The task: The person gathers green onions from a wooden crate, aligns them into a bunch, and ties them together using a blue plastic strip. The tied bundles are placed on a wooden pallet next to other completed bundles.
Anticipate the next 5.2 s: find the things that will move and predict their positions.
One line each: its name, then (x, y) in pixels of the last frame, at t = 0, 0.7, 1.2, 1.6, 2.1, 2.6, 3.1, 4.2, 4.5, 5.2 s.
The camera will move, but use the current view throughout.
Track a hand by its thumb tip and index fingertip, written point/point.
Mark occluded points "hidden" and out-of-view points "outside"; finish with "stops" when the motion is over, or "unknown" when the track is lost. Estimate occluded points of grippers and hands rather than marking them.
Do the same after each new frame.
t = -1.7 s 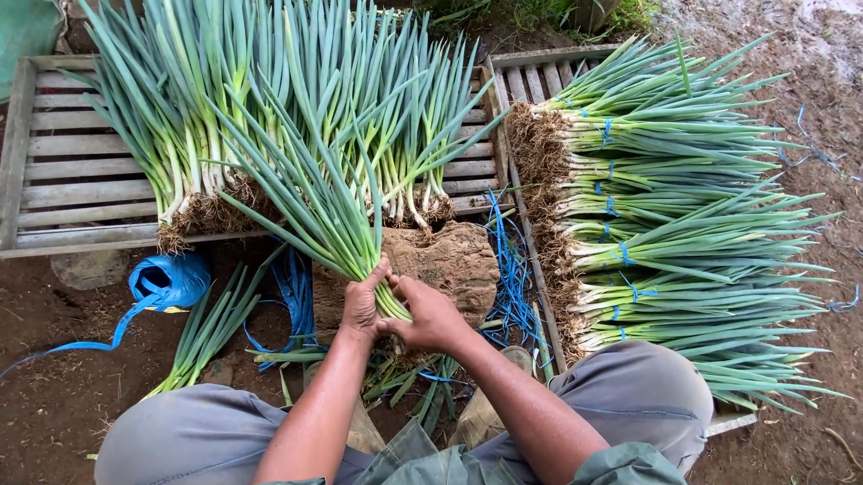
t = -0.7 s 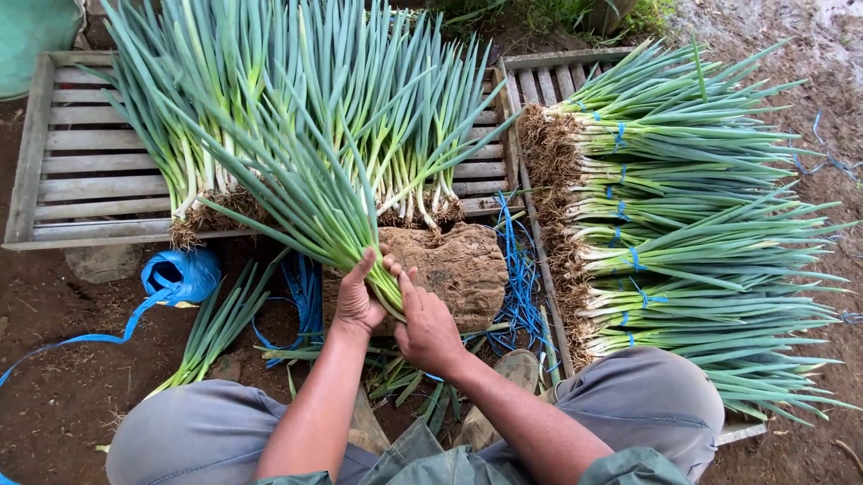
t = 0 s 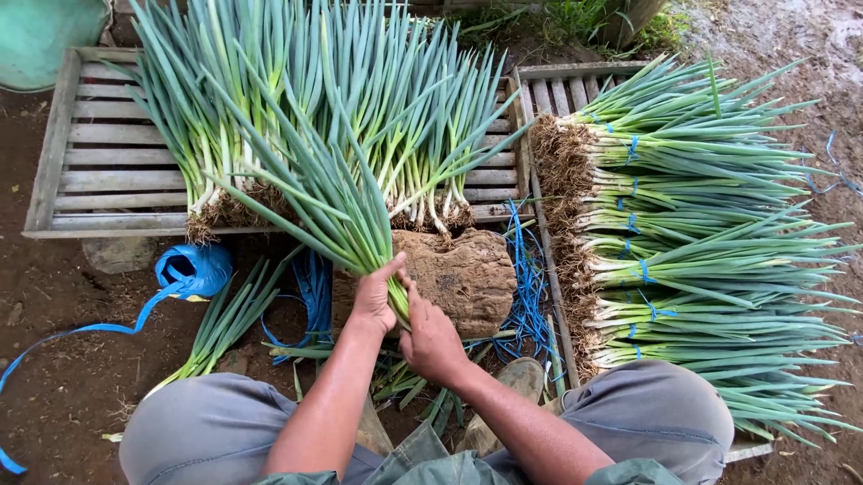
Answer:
bunch of green onions: (344, 222) (253, 203) (345, 187) (308, 187) (263, 170) (279, 165) (335, 202) (356, 208) stops
single green onion: (448, 172) (448, 172) (448, 172) (448, 172) (448, 172) (461, 157) (442, 151) hidden hidden hidden
left hand: (406, 256)/(401, 265) (372, 228)/(357, 233) (390, 253)/(375, 267) (360, 233)/(349, 241) (323, 206)/(315, 218) (334, 204)/(328, 220) (372, 225)/(382, 251) (411, 253)/(414, 261) (417, 257)/(413, 262) (415, 251)/(411, 255)
right hand: (404, 335)/(411, 288) (505, 266)/(446, 240) (479, 255)/(440, 254) (436, 252)/(430, 250) (391, 213)/(396, 198) (432, 187)/(443, 184) (437, 246)/(448, 209) (408, 303)/(404, 271) (418, 293)/(411, 265) (409, 292)/(406, 273)

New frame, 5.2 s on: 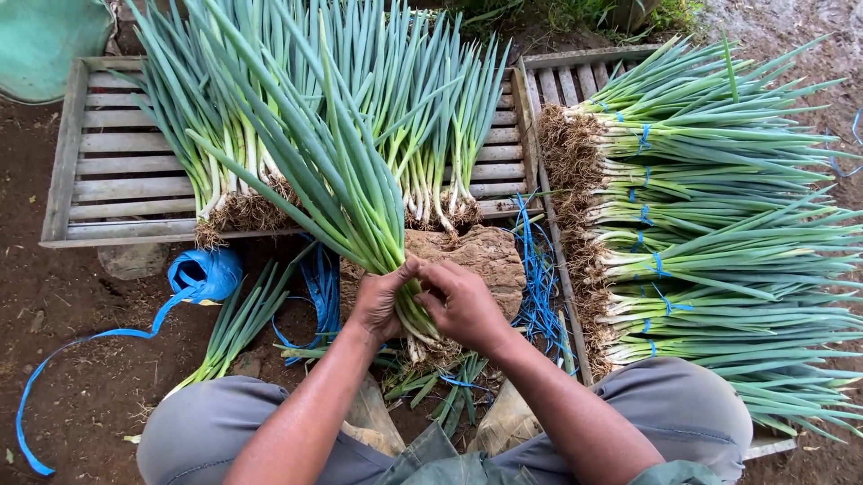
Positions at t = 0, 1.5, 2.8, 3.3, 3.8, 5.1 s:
bunch of green onions: (361, 213) (377, 211) (347, 202) (346, 204) (342, 209) (356, 210)
left hand: (420, 253)/(417, 257) (430, 263)/(417, 273) (413, 243)/(400, 246) (403, 243)/(399, 249) (410, 248)/(402, 251) (417, 251)/(411, 255)
right hand: (416, 295)/(411, 276) (421, 285)/(418, 290) (402, 311)/(405, 296) (400, 311)/(398, 290) (410, 305)/(408, 292) (411, 311)/(407, 304)

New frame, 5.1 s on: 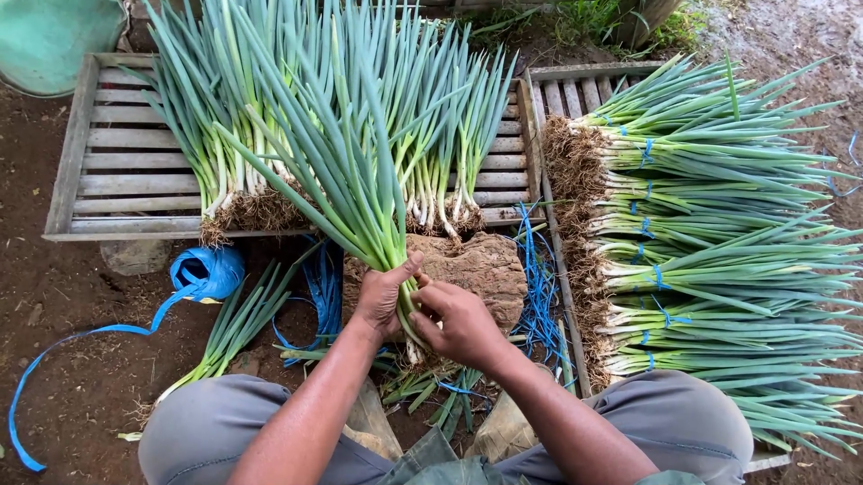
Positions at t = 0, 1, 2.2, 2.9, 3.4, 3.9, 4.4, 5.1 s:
bunch of green onions: (364, 213) (365, 216) (356, 192) (480, 236) (353, 202) stops
left hand: (422, 255)/(416, 260) (414, 250)/(411, 276) (425, 259)/(407, 261) (411, 270)/(399, 267) (405, 259)/(393, 251) (408, 255)/(397, 252) (406, 254)/(395, 253) (415, 247)/(402, 248)
right hand: (415, 315)/(412, 308) (422, 312)/(409, 289) (398, 335)/(406, 302) (468, 272)/(472, 245) (506, 247)/(508, 232) (528, 305)/(530, 302) (528, 324)/(515, 315) (563, 233)/(561, 239)

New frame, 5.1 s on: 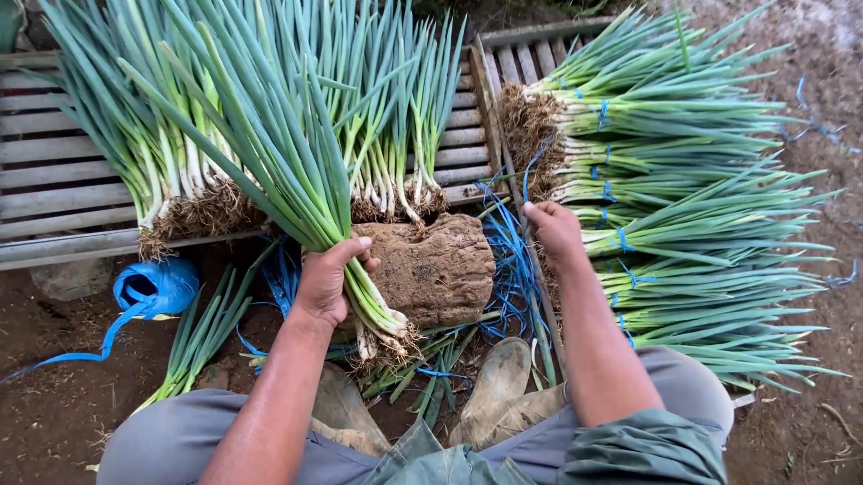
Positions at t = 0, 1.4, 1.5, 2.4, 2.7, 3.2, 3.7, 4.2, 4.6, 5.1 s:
bunch of green onions: (299, 191) (315, 194) (322, 196) (379, 213) (364, 202) (369, 235) (382, 231) (414, 230) stops
blue plastic strip: (527, 182) (576, 158) (536, 159) hidden hidden (422, 289) (422, 282) (432, 276) hidden hidden
left hand: (371, 239)/(358, 241) (381, 249)/(368, 245) (385, 254)/(372, 249) (428, 266)/(415, 271) (416, 255)/(401, 263) (402, 269)/(389, 287) (407, 258)/(405, 279) (412, 293)/(417, 275) (407, 296)/(415, 296) (405, 291)/(410, 288)
right hand: (526, 206)/(525, 213) (575, 171)/(568, 174) (536, 183)/(535, 186) (415, 292)/(413, 287) (408, 277)/(405, 277) (407, 298)/(408, 297) (414, 289)/(415, 290) (427, 278)/(429, 281) (424, 288)/(427, 289) (420, 286)/(424, 285)

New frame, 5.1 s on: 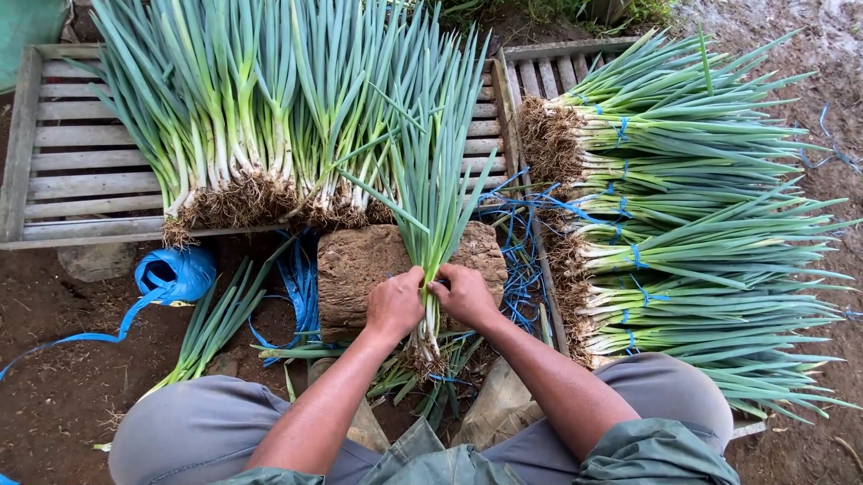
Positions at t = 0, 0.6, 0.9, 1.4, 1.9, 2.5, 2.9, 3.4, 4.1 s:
right hand: (431, 287)/(435, 287) (427, 287)/(431, 286) (420, 284)/(422, 283) (423, 303)/(427, 288) (425, 297)/(428, 291) (441, 280)/(440, 282) stops

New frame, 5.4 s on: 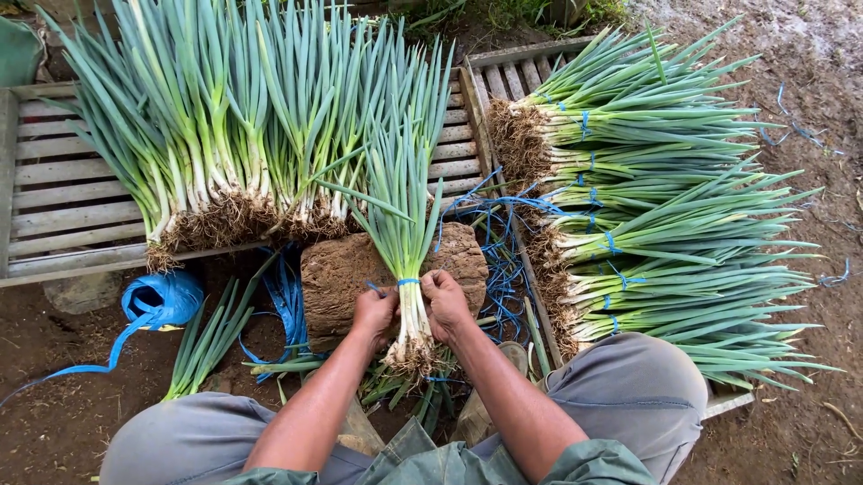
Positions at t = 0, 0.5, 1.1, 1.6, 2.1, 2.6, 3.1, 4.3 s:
left hand: (398, 286)/(398, 293) (408, 303)/(406, 303) (406, 303)/(405, 289) (401, 294)/(402, 292) (405, 298)/(404, 298) (404, 294)/(402, 294) (402, 282)/(402, 278) (409, 286)/(404, 290)
right hand: (425, 275)/(424, 280) (410, 280)/(410, 286) (407, 285)/(415, 291) (400, 288)/(410, 292) (428, 300)/(426, 301) (418, 287)/(418, 288) (411, 281)/(413, 283) (415, 275)/(415, 283)

